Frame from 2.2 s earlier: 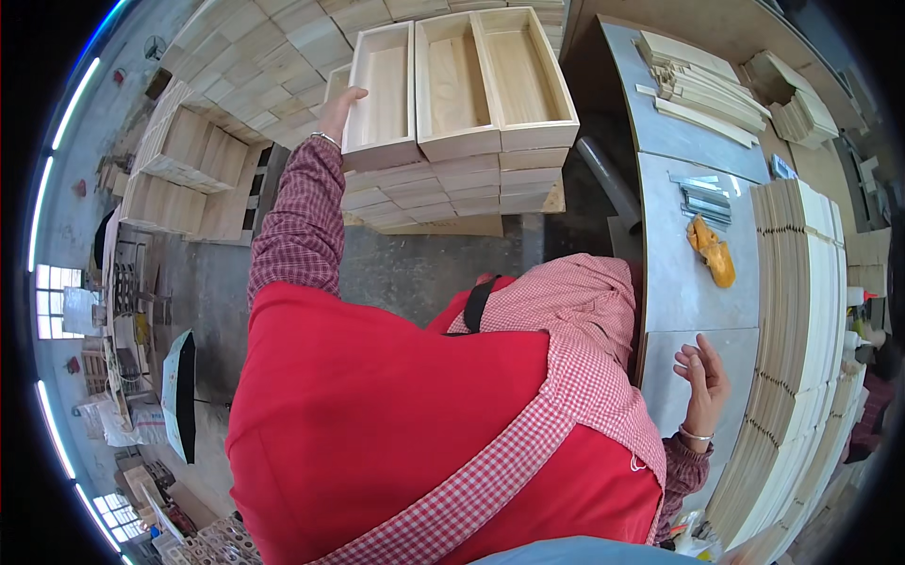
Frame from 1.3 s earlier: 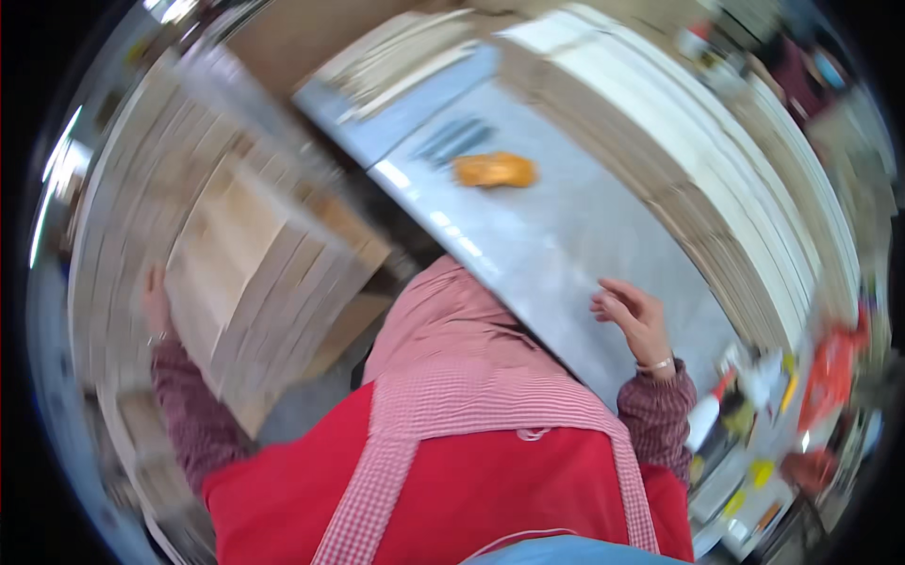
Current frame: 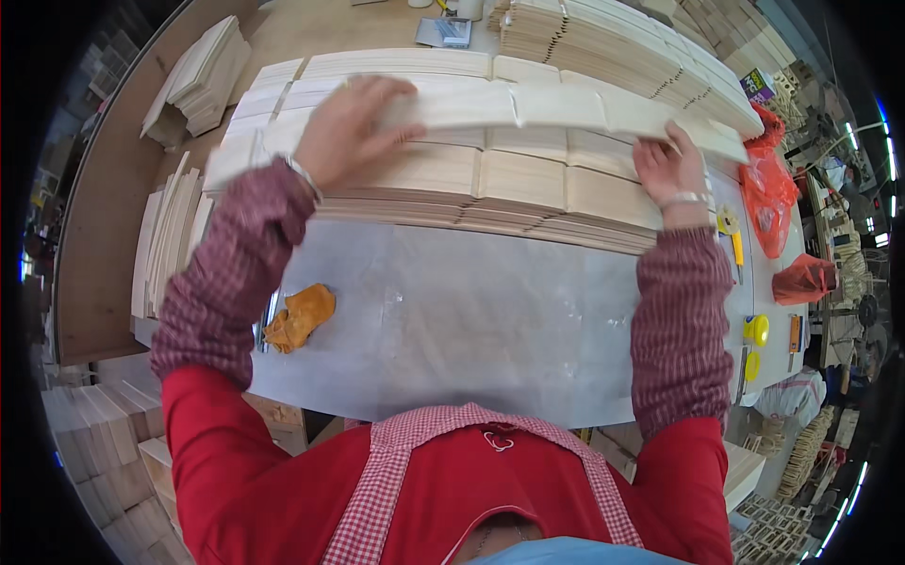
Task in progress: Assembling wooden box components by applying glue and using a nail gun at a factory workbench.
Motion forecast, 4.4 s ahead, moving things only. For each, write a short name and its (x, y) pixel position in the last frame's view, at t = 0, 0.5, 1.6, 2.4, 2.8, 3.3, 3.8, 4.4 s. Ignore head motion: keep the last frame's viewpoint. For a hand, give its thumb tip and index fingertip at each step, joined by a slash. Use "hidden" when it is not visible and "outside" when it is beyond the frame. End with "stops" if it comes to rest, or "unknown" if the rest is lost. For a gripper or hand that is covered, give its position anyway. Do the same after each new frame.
grooved wooden strip that forms a box frame: (509, 106) (462, 238) (456, 350) (467, 345) (468, 345) (465, 345) (480, 351) (467, 351)
yellow pneumatic nail gun: (696, 324) (696, 324) (696, 324) (696, 324) (696, 324) (696, 324) (696, 324) (722, 324)
left hand: (409, 128)/(406, 97) (240, 227)/(260, 214) (314, 317)/(307, 312) (389, 349)/(387, 299) (399, 350)/(395, 299) (405, 356)/(398, 299) (398, 355)/(398, 303) (409, 355)/(405, 297)
right hand: (665, 127)/(651, 132) (674, 291)/(666, 281) (603, 341)/(616, 302) (503, 369)/(502, 318) (497, 368)/(494, 318) (497, 367)/(496, 317) (668, 339)/(686, 311) (708, 359)/(718, 348)

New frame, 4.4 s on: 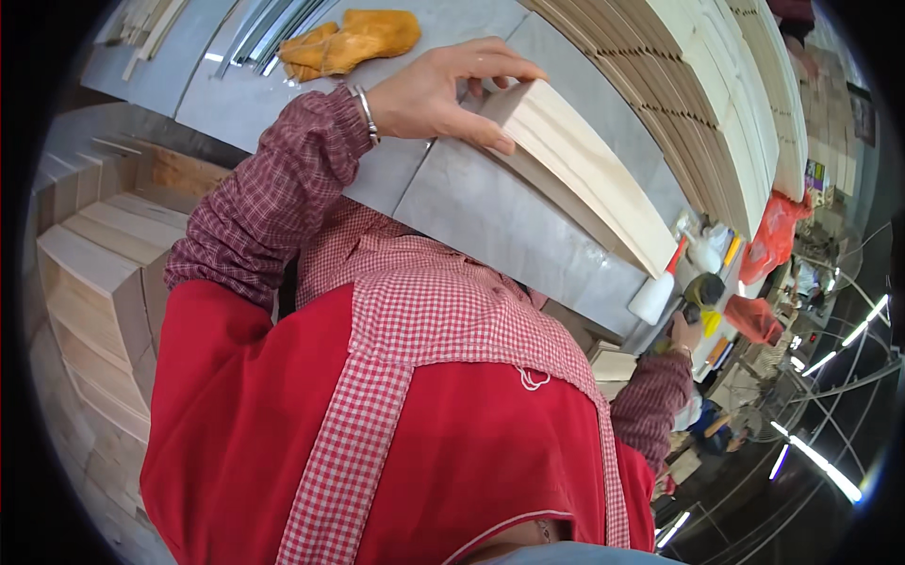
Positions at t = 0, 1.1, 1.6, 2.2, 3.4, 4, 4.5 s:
grooved wooden strip that forms a box frame: (583, 177) hidden (560, 166) (555, 163) (541, 145) (531, 136) (560, 180)
yellow pneumatic nail gun: (699, 297) (705, 161) (719, 218) (705, 224) (690, 301) (685, 290) (685, 290)
right hand: (678, 316)/(684, 313) (677, 234)/(686, 234) (696, 288)/(709, 220) (689, 291)/(680, 251) (665, 312)/(676, 323) (677, 234)/(659, 233) (657, 271)/(631, 261)

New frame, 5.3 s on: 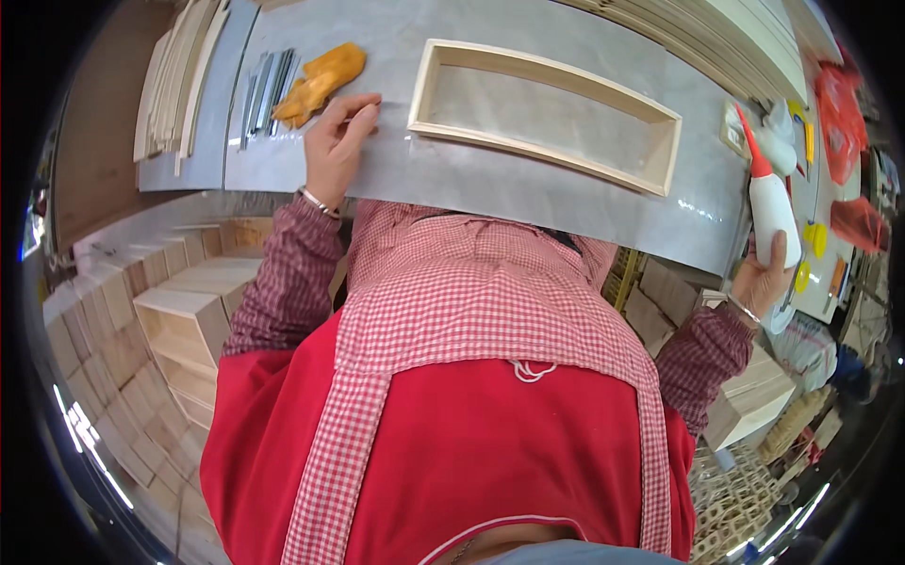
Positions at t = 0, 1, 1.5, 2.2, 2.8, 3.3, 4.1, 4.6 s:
white glue bottle with red nozzle: (771, 209) (606, 106) (616, 49) (697, 101) (759, 186) (754, 219) (615, 125) (619, 138)
right hand: (778, 230)/(786, 221) (604, 92)/(621, 62) (616, 31)/(633, 13) (712, 91)/(726, 76) (782, 190)/(789, 181) (773, 227)/(785, 214) (650, 129)/(661, 92) (640, 134)/(661, 95)

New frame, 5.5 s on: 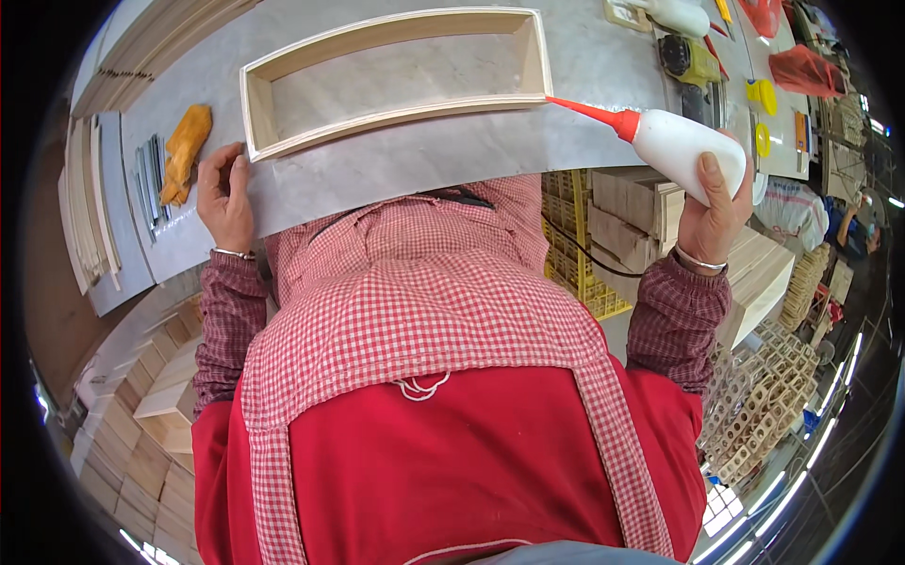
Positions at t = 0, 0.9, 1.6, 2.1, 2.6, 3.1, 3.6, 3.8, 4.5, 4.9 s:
white glue bottle with red nozzle: (682, 151) (653, 96) stops
flat rectangular wooden panel: hidden (777, 307) (769, 286) (445, 147) (388, 43) (453, 51) (457, 53) (459, 52) (466, 54) (458, 47)
left hand: (240, 161)/(239, 147) (230, 160)/(230, 146) (246, 161)/(244, 149) (397, 194)/(453, 72) (363, 126)/(393, 30) (428, 116)/(470, 44) (420, 123)/(462, 47) (419, 123)/(459, 46) (410, 123)/(451, 46) (414, 131)/(454, 47)
right hand: (704, 154)/(721, 133) (750, 196)/(775, 211) (744, 288)/(754, 305) (546, 230)/(548, 148) (566, 115)/(571, 84) (543, 118)/(546, 97) (543, 119)/(546, 99) (541, 118)/(544, 99) (547, 105)/(551, 83) (529, 75)/(536, 44)

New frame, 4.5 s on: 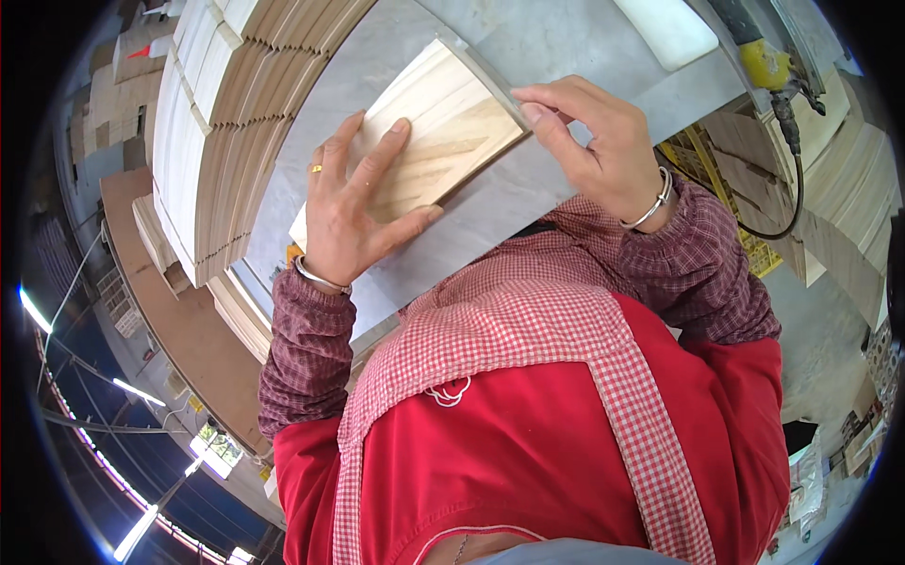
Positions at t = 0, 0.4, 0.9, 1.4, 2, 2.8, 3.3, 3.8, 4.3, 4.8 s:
yellow pneumatic nail gun: (749, 35) (749, 35) (749, 35) (749, 35) (749, 35) (749, 35) outside (627, 142) (627, 101) outside
flat rectangular wooden panel: (407, 145) (401, 140) (401, 140) (399, 139) (409, 133) (380, 169) (365, 182) stops
left hand: (428, 210)/(406, 131) (434, 215)/(409, 130) (431, 218)/(407, 135) (432, 213)/(411, 129) (459, 181)/(424, 93) (469, 163)/(421, 83) (486, 152)/(427, 74) unknown
right hand: (535, 120)/(520, 96) (493, 103)/(475, 65) (489, 103)/(464, 62) (486, 103)/(462, 64) (543, 143)/(524, 108) (688, 37)/(687, 5) (750, 1)/outside (624, 266)/(622, 191) (629, 232)/(632, 180) (525, 69)/(540, 48)

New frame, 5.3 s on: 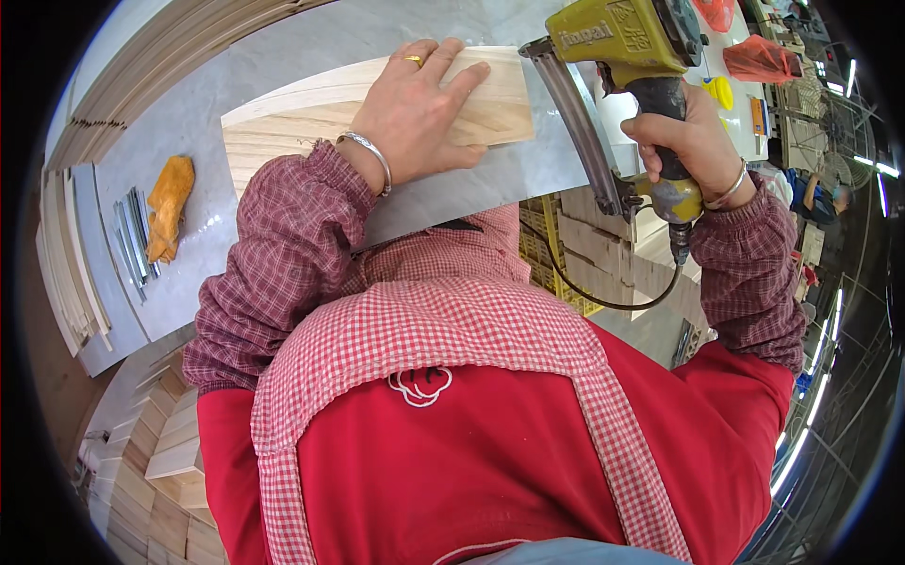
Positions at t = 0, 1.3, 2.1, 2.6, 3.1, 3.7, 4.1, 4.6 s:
grooved wooden strip that forms a box frame: hidden hidden hidden hidden (382, 167) (429, 164) (444, 165) hidden
yellow pneumatic nail gun: (636, 78) (643, 105) (647, 166) (647, 171) (620, 171) (627, 177) (631, 175) (638, 159)
flat rectangular wooden panel: (382, 113) hidden (378, 115) (380, 115) (374, 111) (417, 106) (429, 107) (466, 179)
right hand: (635, 126)/(624, 113) (638, 166)/(627, 147) (634, 232)/(621, 200) (634, 238)/(619, 203) (610, 249)/(598, 215) (620, 260)/(602, 222) (619, 256)/(606, 225) (624, 233)/(615, 206)

